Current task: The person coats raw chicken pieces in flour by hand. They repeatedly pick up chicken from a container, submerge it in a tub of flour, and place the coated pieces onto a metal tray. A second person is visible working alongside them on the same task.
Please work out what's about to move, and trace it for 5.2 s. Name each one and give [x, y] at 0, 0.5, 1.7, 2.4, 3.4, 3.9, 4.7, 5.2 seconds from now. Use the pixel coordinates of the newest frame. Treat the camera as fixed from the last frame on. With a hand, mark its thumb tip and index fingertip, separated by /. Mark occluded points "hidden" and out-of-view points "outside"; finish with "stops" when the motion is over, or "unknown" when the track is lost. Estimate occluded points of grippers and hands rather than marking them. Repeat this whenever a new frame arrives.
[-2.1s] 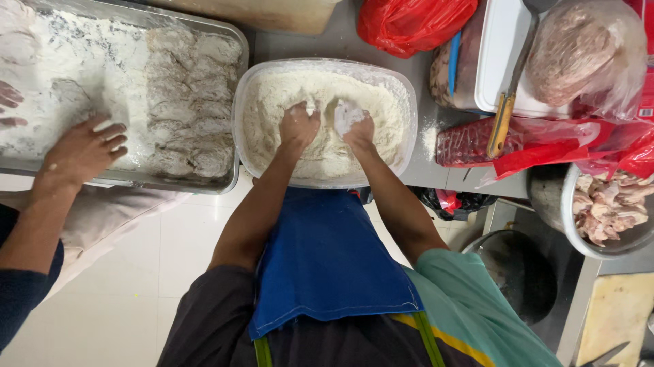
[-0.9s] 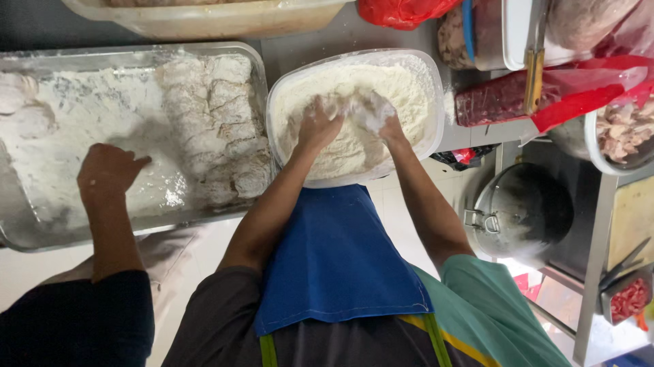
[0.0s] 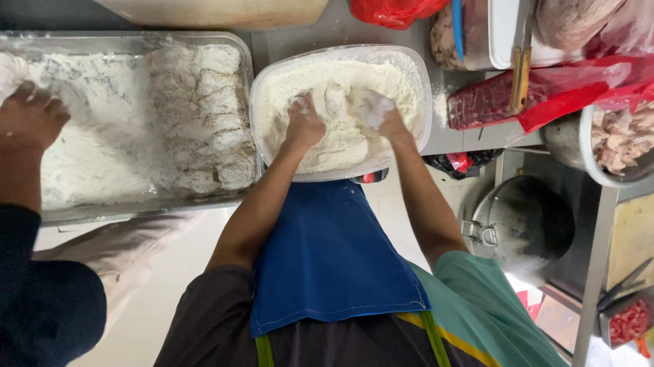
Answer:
flour-coated chicken piece: [333, 102] [319, 103] [326, 96] [328, 99] [327, 95] [342, 113] [333, 104] [338, 108]
flour-coated chicken piece: [363, 102] [364, 113] [368, 97] [358, 96] [399, 93] [374, 106] [372, 103] [369, 101]
left hand: [320, 125]/[306, 92] [325, 118]/[316, 91] [343, 97]/[323, 93] [329, 110]/[305, 86] [325, 94]/[327, 85] [329, 115]/[325, 99] [333, 122]/[321, 97] [327, 121]/[329, 108]
right hand: [361, 110]/[358, 91] [359, 128]/[359, 108] [363, 98]/[368, 103] [348, 117]/[354, 89] [389, 97]/[391, 86] [391, 108]/[385, 102] [362, 116]/[366, 101] [376, 113]/[378, 99]

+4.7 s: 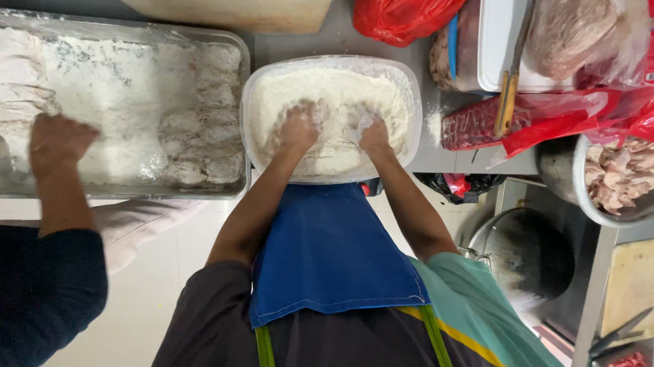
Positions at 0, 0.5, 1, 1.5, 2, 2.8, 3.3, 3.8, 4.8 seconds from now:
flour-coated chicken piece: [317, 112] [317, 116] [306, 112] [168, 120] hidden hidden hidden hidden hidden
flour-coated chicken piece: [358, 115] [356, 113] [349, 114] [230, 89] [178, 104] hidden hidden hidden hidden
raw chicken piece dredged in flour: hidden hidden hidden hidden hidden outside outside outside [294, 120]
raw chicken piece dredged in flour: hidden hidden hidden hidden hidden outside outside outside [338, 110]
left hand: [316, 130]/[306, 105] [305, 128]/[309, 115] [293, 124]/[295, 108] [170, 121]/[164, 106] [190, 128]/[175, 111] outside outside outside [306, 140]/[311, 116]
right hand: [347, 127]/[352, 113] [363, 125]/[366, 112] [354, 124]/[362, 113] [239, 93]/[236, 85] [188, 108]/[173, 99] outside outside outside [337, 148]/[338, 118]

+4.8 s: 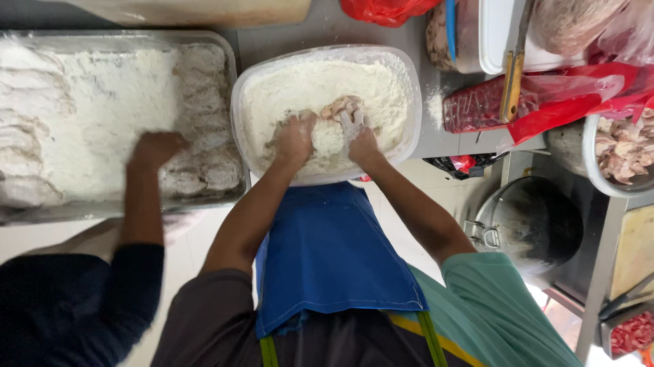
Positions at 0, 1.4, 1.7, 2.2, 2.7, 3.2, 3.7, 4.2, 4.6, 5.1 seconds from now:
raw chicken piece dredged in flour: [296, 124] [301, 121] [310, 117] [300, 116] [294, 122] [297, 122] [300, 123] [303, 123] [301, 110] [299, 118]
raw chicken piece dredged in flour: [340, 108] [342, 113] [337, 116] [348, 119] [367, 125] [354, 128] [341, 130] [329, 133] [340, 104] [352, 106]
left hand: [310, 144]/[313, 118] [313, 141]/[300, 116] [316, 123]/[292, 108] [317, 133]/[307, 114] [294, 139]/[284, 119] [301, 115]/[298, 113] [309, 131]/[293, 122] [315, 124]/[288, 116] [315, 126]/[292, 108] [322, 121]/[293, 120]
right hand: [341, 148]/[340, 117] [330, 134]/[335, 104] [329, 125]/[336, 105] [341, 142]/[348, 115] [352, 137]/[362, 114] [338, 120]/[349, 103] [335, 129]/[347, 101] [317, 139]/[325, 113] [329, 117]/[331, 87] [344, 112]/[355, 90]

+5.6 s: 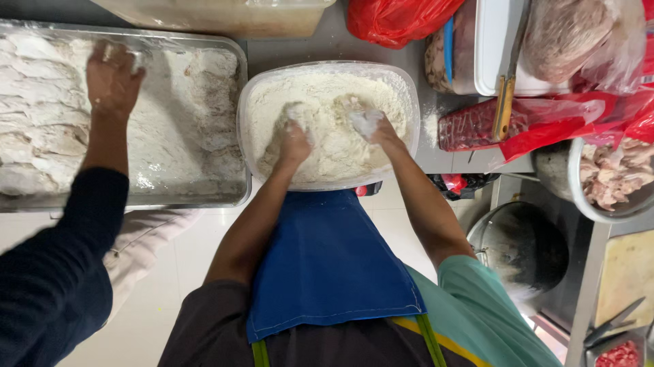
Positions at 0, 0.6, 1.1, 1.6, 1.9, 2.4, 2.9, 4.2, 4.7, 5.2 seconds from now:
raw chicken piece dredged in flour: [297, 114] [301, 120] [311, 128] [296, 116] [325, 111] [314, 110] [324, 116] [326, 115] [300, 126] [297, 123]
raw chicken piece dredged in flour: [355, 110] [344, 129] [350, 122] [354, 107] [360, 124] [337, 121] [359, 114] [358, 118] [343, 114] [338, 115]
left hand: [314, 132]/[293, 121] [299, 129]/[291, 122] [307, 140]/[298, 131] [305, 137]/[291, 108] [335, 123]/[326, 108] [320, 110]/[304, 94] [325, 127]/[317, 99] [318, 125]/[310, 111] [301, 132]/[292, 123] [306, 117]/[299, 120]
right hand: [352, 114]/[359, 104] [327, 142]/[331, 117] [350, 123]/[347, 107] [348, 116]/[358, 102] [352, 129]/[352, 115] [325, 130]/[329, 105] [369, 115]/[367, 108] [356, 124]/[351, 115] [324, 123]/[339, 98] [329, 123]/[344, 101]

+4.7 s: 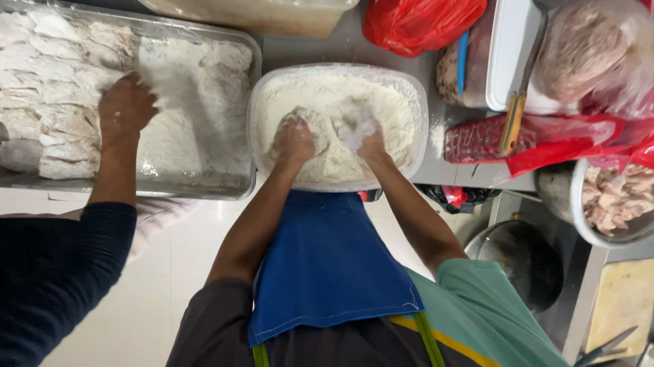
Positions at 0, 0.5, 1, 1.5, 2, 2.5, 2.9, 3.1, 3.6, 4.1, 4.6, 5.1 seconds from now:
raw chicken piece dredged in flour: [309, 127] [306, 125] [306, 118] [307, 114] [311, 123] [317, 127] [324, 122] [315, 117] [341, 123] [338, 118] [337, 116] [204, 153]
raw chicken piece dredged in flour: [353, 119] [347, 120] [339, 121] [354, 129] [368, 128] [371, 132] [373, 129] [377, 131] [371, 133] [362, 120] [363, 116] [298, 102]
left hand: [309, 134]/[300, 124] [315, 120]/[307, 122] [310, 133]/[304, 123] [320, 131]/[297, 117] [313, 133]/[303, 123] [321, 127]/[316, 117] [322, 123]/[323, 113] [320, 122]/[321, 112] [344, 120]/[350, 111] [333, 122]/[345, 110] [338, 123]/[344, 109] [210, 146]/[208, 139]
right hand: [333, 127]/[350, 103] [337, 128]/[353, 107] [333, 133]/[343, 109] [347, 141]/[358, 120] [369, 136]/[376, 122] [373, 137]/[386, 121] [373, 133]/[384, 127] [373, 137]/[385, 135] [365, 134]/[373, 120] [368, 132]/[379, 110] [363, 119]/[370, 111] [307, 107]/[306, 94]

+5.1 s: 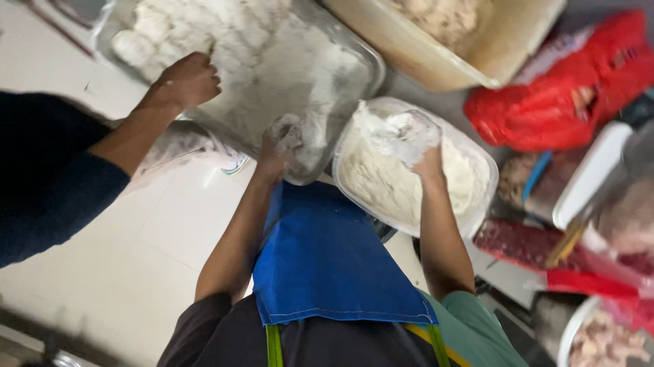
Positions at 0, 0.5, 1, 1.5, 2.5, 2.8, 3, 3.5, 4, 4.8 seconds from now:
raw chicken piece dredged in flour: [289, 133] [210, 106] hidden hidden hidden hidden hidden hidden hidden hidden
raw chicken piece dredged in flour: [386, 128] [233, 80] hidden hidden hidden hidden hidden hidden hidden hidden
left hand: [298, 129]/[298, 123] [203, 118]/[204, 109] [241, 111]/[242, 108] [379, 164]/[380, 153] [374, 163]/[364, 140] [377, 153]/[376, 138] [381, 157]/[384, 146] [365, 150]/[357, 143] [380, 146]/[376, 144] [378, 170]/[366, 151]
right hand: [393, 136]/[394, 125] [233, 94]/[230, 82] [262, 118]/[256, 106] [412, 185]/[414, 179] [392, 165]/[403, 162] [406, 165]/[409, 159] [397, 155]/[390, 148] [376, 160]/[381, 149] [397, 160]/[390, 151] [368, 176]/[386, 159]

